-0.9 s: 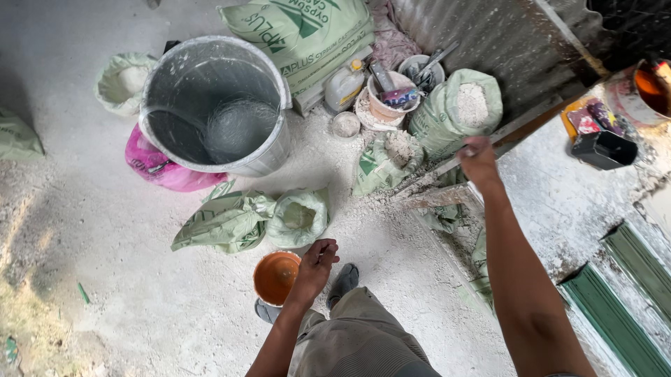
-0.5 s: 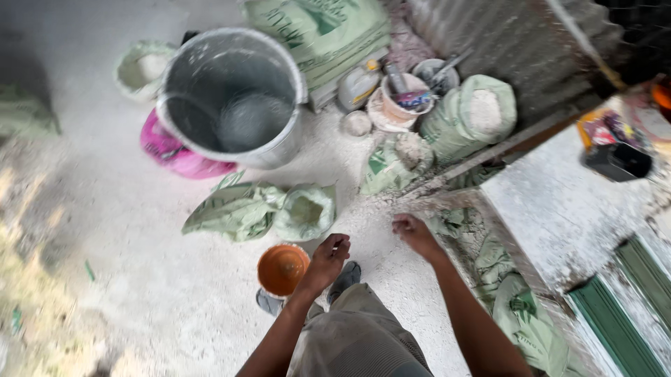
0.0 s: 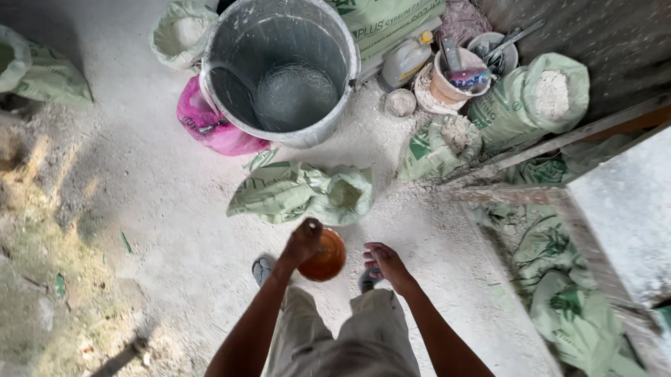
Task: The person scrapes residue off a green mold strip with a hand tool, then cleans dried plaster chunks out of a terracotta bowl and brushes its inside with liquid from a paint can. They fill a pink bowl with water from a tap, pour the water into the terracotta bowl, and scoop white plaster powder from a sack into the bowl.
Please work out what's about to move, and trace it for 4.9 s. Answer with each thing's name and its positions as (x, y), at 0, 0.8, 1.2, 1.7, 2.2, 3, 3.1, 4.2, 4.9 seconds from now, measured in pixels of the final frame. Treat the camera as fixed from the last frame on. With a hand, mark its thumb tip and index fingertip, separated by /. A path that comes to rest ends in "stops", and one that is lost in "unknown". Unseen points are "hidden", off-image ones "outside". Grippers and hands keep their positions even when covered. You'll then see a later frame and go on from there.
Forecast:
light green plaster sack: (279, 194) (282, 200) (280, 198) (288, 196) (290, 199) (297, 206) (295, 205) (278, 199) (282, 196)
left hand: (324, 232)/(327, 220) (274, 171)/(274, 166) (264, 203)/(281, 182) (265, 174)/(292, 171) (300, 183)/(305, 180) (315, 168)/(308, 170) (304, 172)/(296, 167) (252, 216)/(251, 211) (266, 193)/(268, 202)
right hand: (369, 245)/(360, 243) (319, 220)/(319, 220) (301, 211)/(316, 214) (317, 220)/(322, 218) (313, 232)/(323, 217) (342, 219)/(337, 224) (335, 219)/(330, 222) (309, 189)/(310, 183) (315, 189)/(316, 194)

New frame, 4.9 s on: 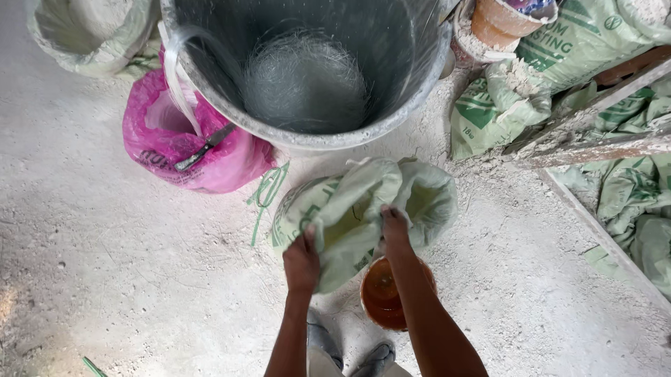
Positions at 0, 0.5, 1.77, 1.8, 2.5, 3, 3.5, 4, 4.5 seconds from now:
light green plaster sack: (335, 222) (334, 227) (336, 244) (335, 246) (339, 260) (356, 298) (356, 298) (341, 277) (340, 276)
handful of white plaster powder: hidden hidden hidden hidden (342, 268) (423, 319) (399, 305) (375, 335) (375, 335)
left hand: (312, 226)/(312, 236) (289, 244)/(288, 254) (306, 246)/(302, 246) (306, 246)/(304, 247) (311, 252)/(307, 239) (387, 316)/(383, 311) (354, 250)/(341, 240) (311, 252)/(308, 221) (317, 250)/(312, 219)
right hand: (376, 197)/(373, 204) (380, 217)/(387, 191) (332, 207)/(339, 201) (333, 209)/(341, 204) (345, 218)/(326, 214) (440, 274)/(417, 263) (411, 275)/(402, 271) (309, 200)/(316, 185) (325, 229)/(314, 232)

